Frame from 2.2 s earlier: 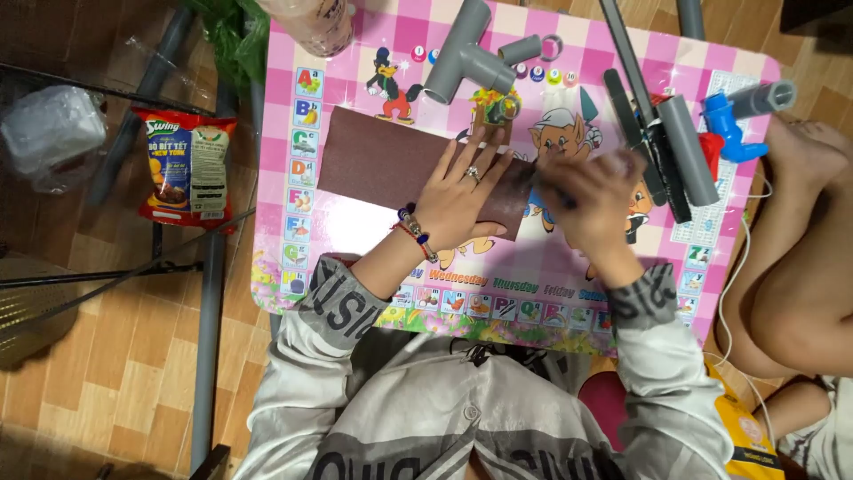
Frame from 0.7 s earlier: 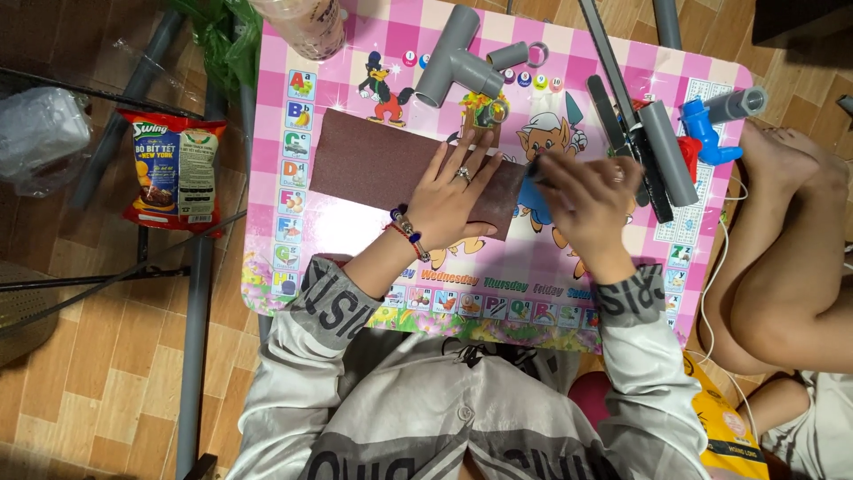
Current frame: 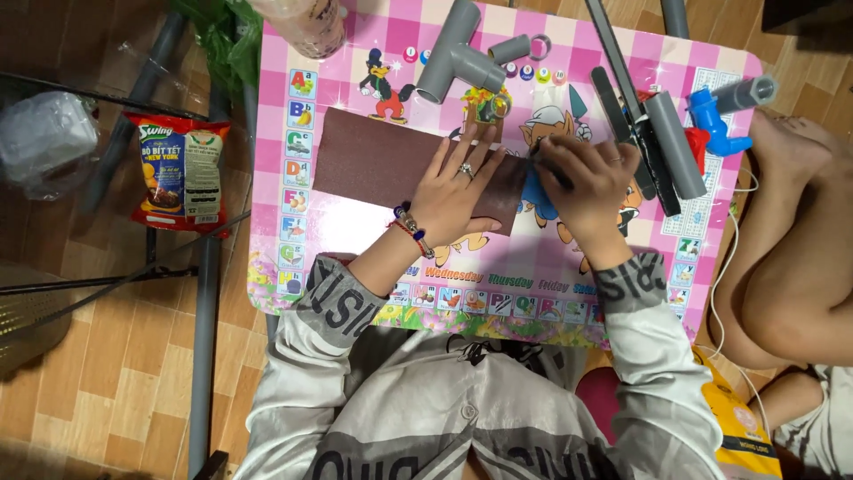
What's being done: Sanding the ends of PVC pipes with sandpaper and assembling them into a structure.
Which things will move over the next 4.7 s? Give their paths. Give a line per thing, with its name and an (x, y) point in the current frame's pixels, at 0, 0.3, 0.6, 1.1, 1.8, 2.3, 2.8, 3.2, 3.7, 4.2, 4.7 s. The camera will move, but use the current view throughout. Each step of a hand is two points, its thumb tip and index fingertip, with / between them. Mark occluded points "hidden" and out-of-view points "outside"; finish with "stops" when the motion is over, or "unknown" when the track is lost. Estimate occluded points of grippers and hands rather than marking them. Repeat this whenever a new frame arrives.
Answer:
grey PVC pipe with flared end: (562, 173) (566, 170) (566, 168) (548, 197) (555, 187) (559, 184) (572, 176) (583, 211) (577, 180) (553, 187) (546, 198)
right hand: (539, 157)/(540, 145) (547, 152)/(546, 140) (546, 153)/(545, 142) (512, 189)/(516, 177) (526, 170)/(527, 158) (529, 171)/(530, 161) (545, 154)/(549, 145) (587, 182)/(569, 155) (553, 182)/(572, 147) (524, 174)/(526, 159) (520, 191)/(518, 174)

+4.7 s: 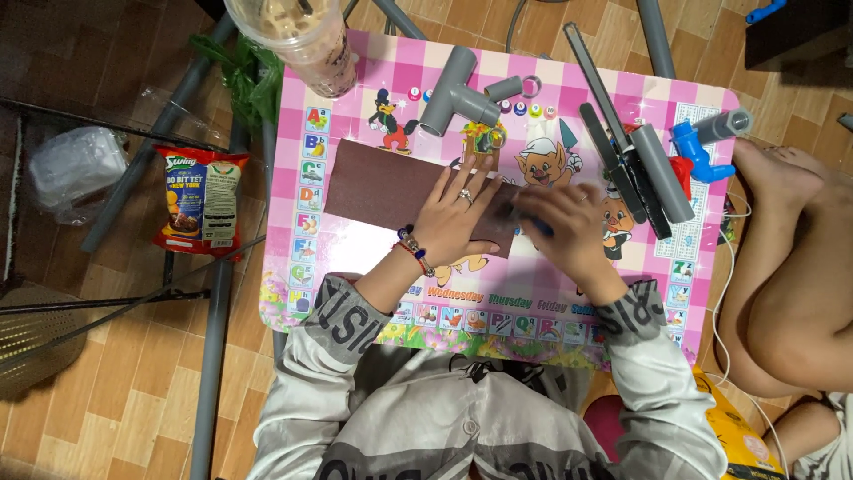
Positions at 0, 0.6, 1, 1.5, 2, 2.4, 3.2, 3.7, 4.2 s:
grey PVC pipe with flared end: (541, 221) (552, 205) (559, 207) (556, 212) (554, 218) (551, 220) (555, 203) (542, 229) (577, 222)
right hand: (517, 216)/(515, 199) (529, 198)/(527, 178) (534, 199)/(531, 181) (534, 203)/(532, 192) (529, 212)/(527, 203) (527, 217)/(525, 204) (527, 189)/(529, 181) (514, 224)/(513, 217) (580, 198)/(568, 174)

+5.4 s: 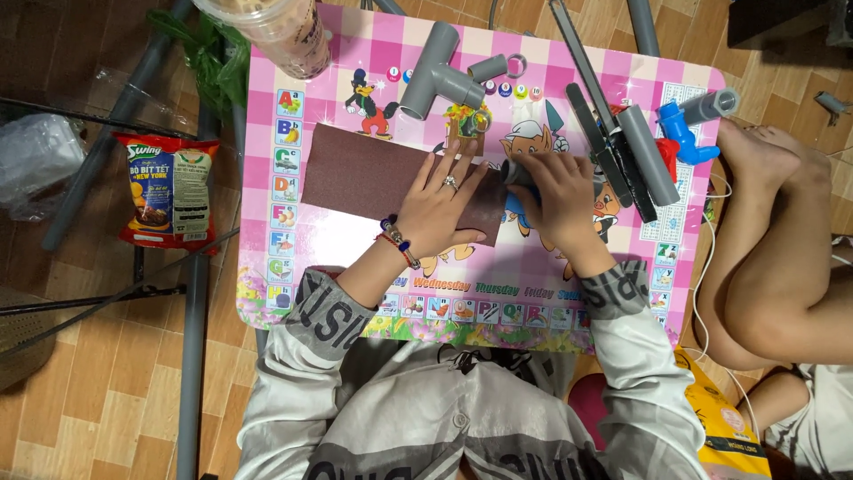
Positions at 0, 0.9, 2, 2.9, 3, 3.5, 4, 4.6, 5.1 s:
grey PVC pipe with flared end: (538, 184) (535, 191) (527, 211) (578, 188) (581, 198) (565, 208) (536, 195) (537, 185) (538, 184)
right hand: (508, 181)/(514, 151) (507, 190)/(514, 166) (504, 204)/(506, 186) (607, 159)/(579, 126) (607, 153)/(567, 138) (583, 167)/(548, 170) (495, 205)/(503, 173) (503, 188)/(506, 166) (505, 186)/(508, 164)

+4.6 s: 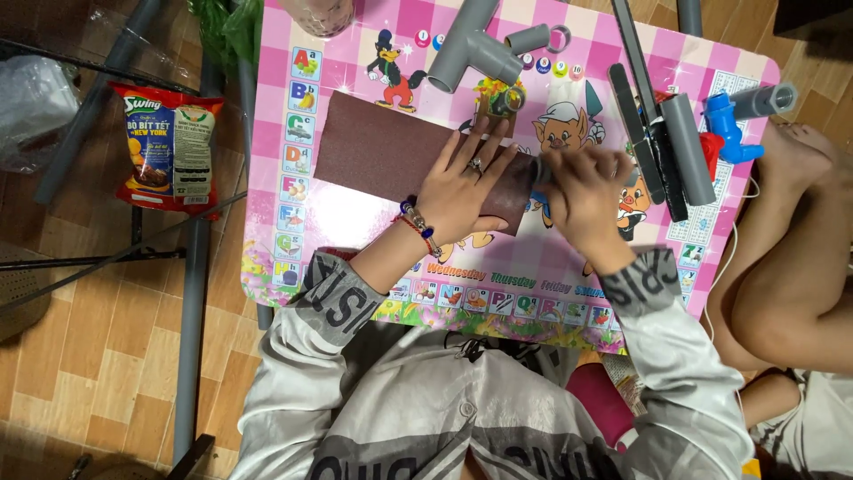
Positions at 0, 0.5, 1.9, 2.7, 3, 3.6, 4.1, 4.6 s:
grey PVC pipe with flared end: (573, 175) (574, 173) (570, 176) (569, 180) (569, 185) (569, 194) (576, 227) (593, 212)
left hand: (505, 223)/(515, 141) (506, 225)/(515, 144) (507, 221)/(512, 146) (504, 226)/(517, 143) (505, 229)/(518, 144) (504, 231)/(520, 148) (504, 233)/(520, 148) (429, 112)/(436, 93)
right hand: (535, 176)/(540, 150) (537, 173)/(542, 148) (533, 187)/(537, 158) (536, 183)/(542, 156) (532, 193)/(541, 165) (532, 195)/(540, 172) (542, 231)/(548, 206) (625, 165)/(586, 172)

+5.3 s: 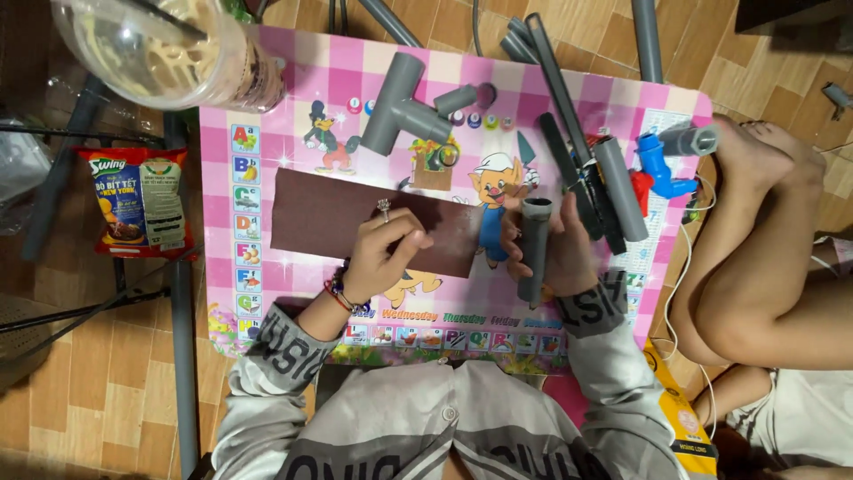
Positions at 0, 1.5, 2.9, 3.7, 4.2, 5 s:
grey PVC pipe with flared end: (533, 249) (422, 251) (494, 216) (510, 212) (504, 214) (503, 222)
left hand: (421, 230)/(426, 251) (388, 316)/(393, 319) (447, 254)/(448, 188) (439, 228)/(442, 182) (361, 178)/(408, 147) (451, 241)/(453, 185)
right hand: (573, 194)/(504, 205) outside (450, 221)/(454, 194) (468, 213)/(471, 180) (461, 225)/(470, 188) (464, 236)/(470, 202)

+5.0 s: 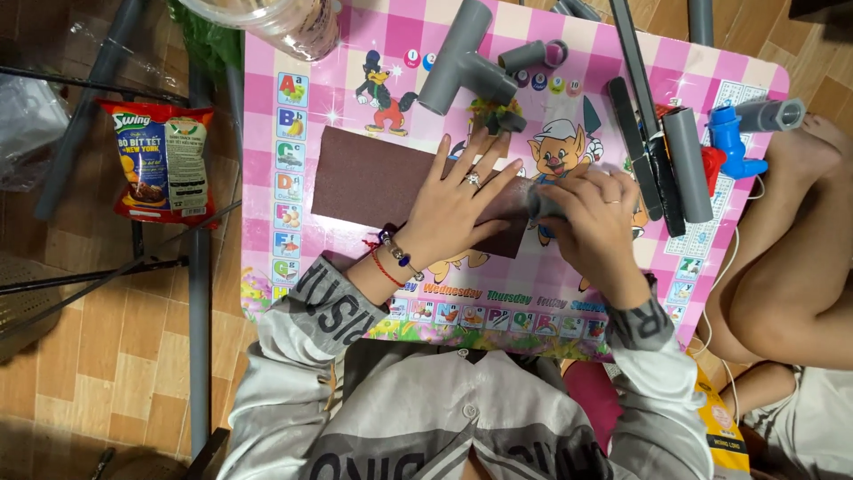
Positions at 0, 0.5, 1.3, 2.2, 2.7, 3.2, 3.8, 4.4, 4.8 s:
grey PVC pipe with flared end: (576, 200) (579, 181) (590, 194) (584, 196) (579, 197) (579, 197) (581, 194) (597, 193) (607, 209)
grey PVC T-fitting: (464, 63) (464, 63) (464, 63) (445, 38) (454, 43) (446, 36) (493, 50) stops
left hand: (511, 220)/(523, 160) (509, 222)/(523, 160) (513, 222)/(521, 165) (483, 109)/(477, 103) (448, 127)/(464, 132) (477, 88)/(525, 64) (443, 72)/outside (435, 118)/(442, 113) (506, 178)/(512, 169)
right hand: (530, 214)/(542, 178) (526, 192)/(535, 158) (565, 192)/(580, 158) (556, 189)/(570, 152) (553, 190)/(566, 153) (551, 192)/(564, 156) (549, 189)/(578, 140) (584, 173)/(592, 136) (616, 165)/(628, 142)

